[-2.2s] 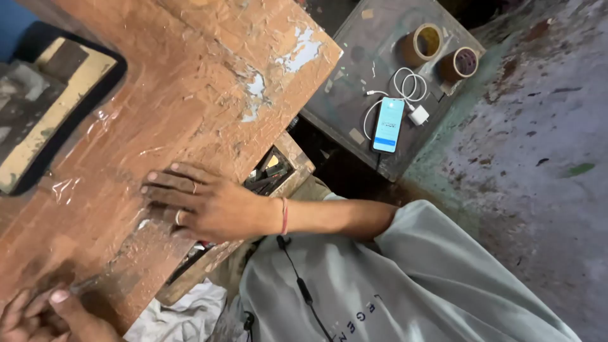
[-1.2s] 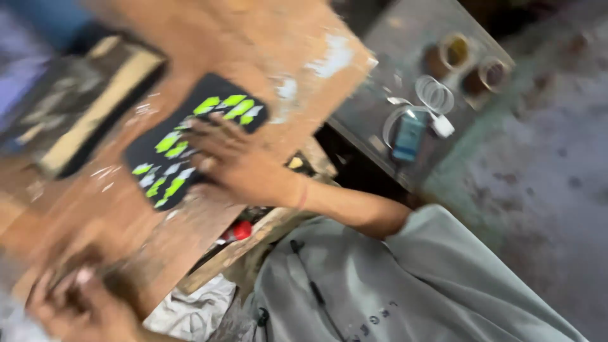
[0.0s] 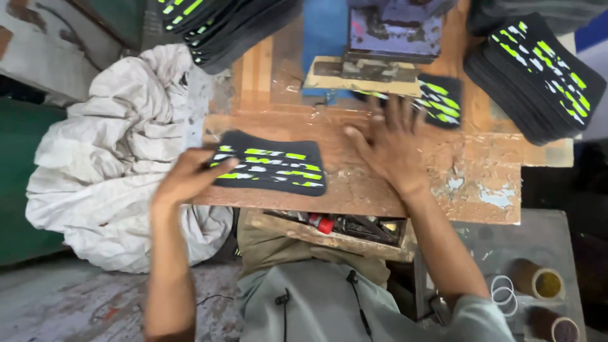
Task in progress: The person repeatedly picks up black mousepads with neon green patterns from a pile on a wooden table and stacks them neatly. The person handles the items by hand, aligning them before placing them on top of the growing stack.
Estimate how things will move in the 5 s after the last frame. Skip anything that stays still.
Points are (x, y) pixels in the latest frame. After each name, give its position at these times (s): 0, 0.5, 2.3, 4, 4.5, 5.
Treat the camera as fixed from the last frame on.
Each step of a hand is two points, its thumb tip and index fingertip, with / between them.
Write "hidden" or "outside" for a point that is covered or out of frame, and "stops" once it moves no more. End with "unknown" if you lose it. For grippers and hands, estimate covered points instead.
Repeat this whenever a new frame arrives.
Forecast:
black pad with neon green pattern: (409, 99) (354, 94) outside stops
black pad with neon green pattern: (548, 68) (548, 68) (431, 174) (425, 176) (425, 177) (431, 172)
left hand: (232, 170)/(229, 168) (243, 166)/(243, 160) (337, 56)/(327, 28) unknown
right hand: (348, 137)/(372, 97) (316, 143)/(325, 106) (382, 191)/(399, 165) (380, 190)/(391, 168) (380, 189)/(392, 169) (369, 197)/(388, 166)

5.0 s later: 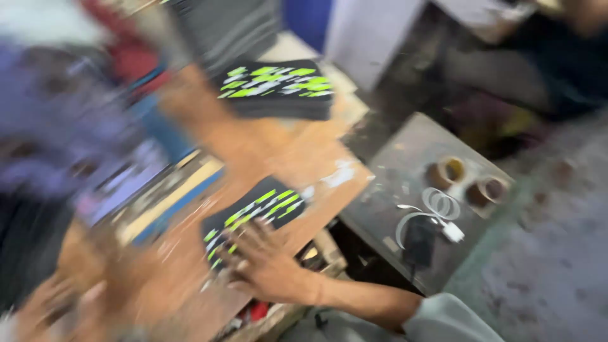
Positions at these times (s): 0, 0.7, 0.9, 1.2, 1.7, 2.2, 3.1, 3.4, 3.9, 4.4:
black pad with neon green pattern: (253, 222) (142, 204) (136, 204) (132, 207) (132, 207) (132, 207) (119, 208) (127, 206) outside (110, 338)
black pad with neon green pattern: (275, 82) (275, 82) (275, 82) (275, 82) (275, 82) (220, 164) (215, 215) (216, 220) (188, 179) (126, 219)
right hand: (235, 284)/(222, 249) (142, 272)/(123, 238) (136, 270)/(119, 239) (184, 281)/(159, 253) (215, 261)/(192, 240) (236, 185)/(213, 164) (197, 269)/(184, 242) (203, 273)/(188, 247) (168, 246)/(155, 203) (136, 284)/(117, 250)

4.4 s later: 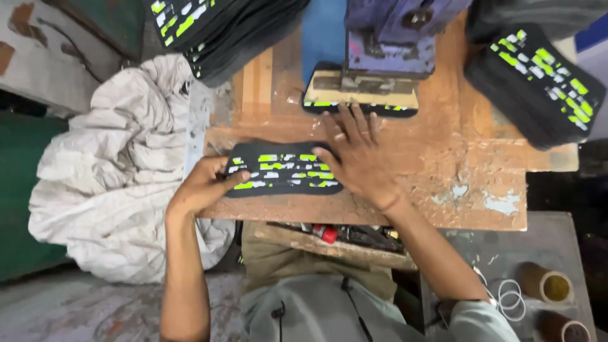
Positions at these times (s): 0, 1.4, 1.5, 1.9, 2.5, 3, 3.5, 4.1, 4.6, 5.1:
black pad with neon green pattern: (285, 169) outside outside outside outside outside outside outside hidden hidden
black pad with neon green pattern: (361, 99) (386, 89) (386, 89) (386, 89) (358, 109) (280, 167) (276, 162) (223, 36) (197, 5) (197, 5)
black pad with neon green pattern: (549, 76) (402, 157) (400, 156) (396, 149) (392, 153) (369, 90) stops
black pad with neon green pattern: hidden (553, 69) (553, 69) (553, 69) (553, 69) (553, 69) (553, 69) (553, 69) (419, 156) (412, 154)
left hand: (247, 169)/(246, 167) (298, 148)/(293, 123) (301, 150)/(295, 127) (319, 101)/(298, 65) (302, 130)/(293, 142) (246, 161)/(250, 157) (243, 158)/(246, 153) (176, 80)/(161, 71) (235, 103)/(220, 90) (300, 114)/(280, 80)
right hand: (316, 149)/(328, 112) (379, 181)/(394, 155) (377, 177)/(390, 153) (375, 170)/(388, 146) (341, 204)/(359, 165) (315, 134)/(328, 95) (340, 182)/(348, 148) (457, 130)/(495, 94) (390, 181)/(410, 151) (369, 175)/(381, 150)

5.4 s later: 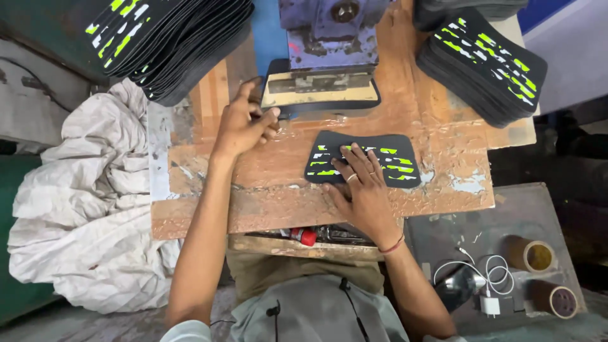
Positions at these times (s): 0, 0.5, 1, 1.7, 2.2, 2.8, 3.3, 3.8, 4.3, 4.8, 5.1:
black pad with neon green pattern: (321, 92) (253, 174) (253, 174) (249, 177) outside (129, 34) stops
black pad with neon green pattern: (362, 160) (394, 136) (316, 103) (319, 91) (319, 91) (319, 91) (325, 88) (240, 177) (245, 182) (243, 182) (160, 72)
black pad with neon green pattern: (489, 57) (489, 57) (489, 57) (489, 57) (460, 63) (368, 144) (363, 151) (379, 108) (319, 104) (324, 99) (324, 99)
left hand: (276, 111)/(260, 80) (213, 195)/(217, 185) (215, 185)/(222, 175) (208, 188)/(209, 181) (53, 21)/(55, 8) (255, 140)/(232, 107) (279, 108)/(274, 84) (204, 191)/(205, 183) (209, 185)/(209, 181) (205, 192)/(205, 188) (119, 122)/(108, 120)
right hand: (326, 187)/(334, 162) (336, 178)/(358, 138) (269, 149)/(278, 113) (314, 195)/(316, 164) (453, 83)/(464, 54) (336, 172)/(343, 148) (328, 182)/(336, 154) (319, 148)/(339, 107) (279, 163)/(287, 124) (312, 197)/(317, 163) (427, 121)/(457, 88)

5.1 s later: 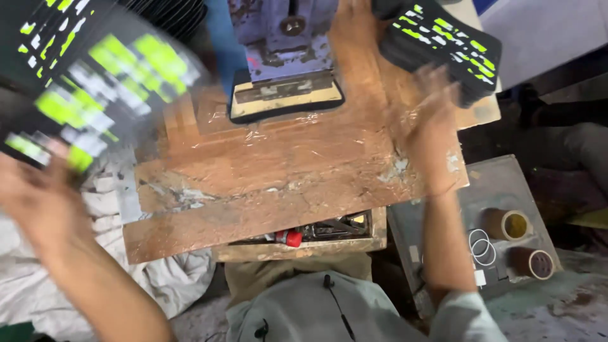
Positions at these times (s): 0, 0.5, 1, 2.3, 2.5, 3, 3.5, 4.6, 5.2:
black pad with neon green pattern: (106, 95) (69, 57) (69, 57) (69, 57) hidden hidden hidden hidden hidden
black pad with neon green pattern: (287, 99) (287, 99) (287, 99) (211, 185) (208, 179) (210, 191) hidden (33, 41) (33, 41)
black pad with neon green pattern: (447, 40) (337, 155) (329, 154) (279, 100) (281, 94) (281, 94) (281, 94) (289, 94) (222, 178)
black pad with neon green pattern: hidden (431, 47) (431, 47) (431, 47) (431, 47) (431, 47) (405, 62) (317, 147) (266, 101)
left hand: (68, 153)/(55, 152) (166, 156)/(154, 141) (217, 140)/(187, 113) (182, 196)/(180, 197) (181, 197)/(180, 196) (179, 206)/(178, 199) unknown
right hand: (387, 114)/(410, 78) (327, 186)/(335, 156) (304, 182)/(308, 158) (232, 151)/(239, 113) (269, 178)/(266, 143) (290, 193)/(290, 161) (406, 86)/(406, 65) (298, 192)/(303, 158) (249, 151)/(255, 109)

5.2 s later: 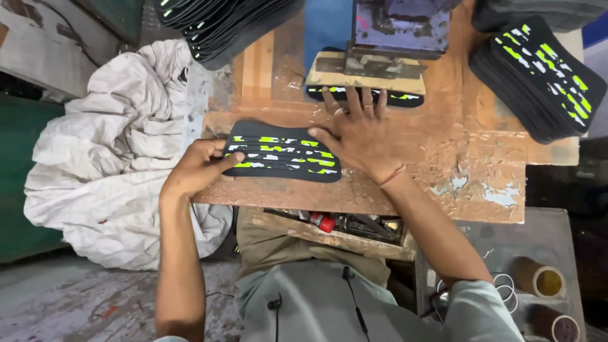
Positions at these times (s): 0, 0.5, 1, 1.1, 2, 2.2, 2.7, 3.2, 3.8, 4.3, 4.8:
black pad with neon green pattern: (282, 152) (279, 153) (276, 133) (238, 34) outside outside outside outside hidden hidden hidden
black pad with neon green pattern: (366, 87) (373, 81) (373, 81) (373, 81) (373, 81) (373, 81) (376, 93) (281, 165) (266, 174) (274, 153) hidden
black pad with neon green pattern: (549, 70) (549, 70) (549, 70) (549, 70) (399, 143) (395, 151) (388, 152) (374, 95) (361, 83) stops
black pad with neon green pattern: hidden hidden hidden hidden (600, 80) (600, 80) (600, 80) (600, 80) (600, 80) (600, 80) (461, 106)
left hand: (241, 158)/(245, 156) (243, 160)/(242, 157) (230, 131)/(227, 123) (192, 70)/(185, 58) (300, 123)/(288, 93) (313, 108)/(294, 71) (319, 101)/(321, 86) (240, 160)/(241, 161) (245, 168)/(247, 159) (237, 152)/(238, 144) unknown
right hand: (314, 133)/(330, 91) (330, 166)/(340, 128) (356, 183)/(363, 149) (396, 163)/(414, 130) (375, 168)/(387, 147) (373, 169)/(384, 148) (343, 190)/(358, 156) (326, 130)/(343, 90) (336, 179)/(344, 144) (367, 168)/(375, 138) (469, 137)/(472, 113)

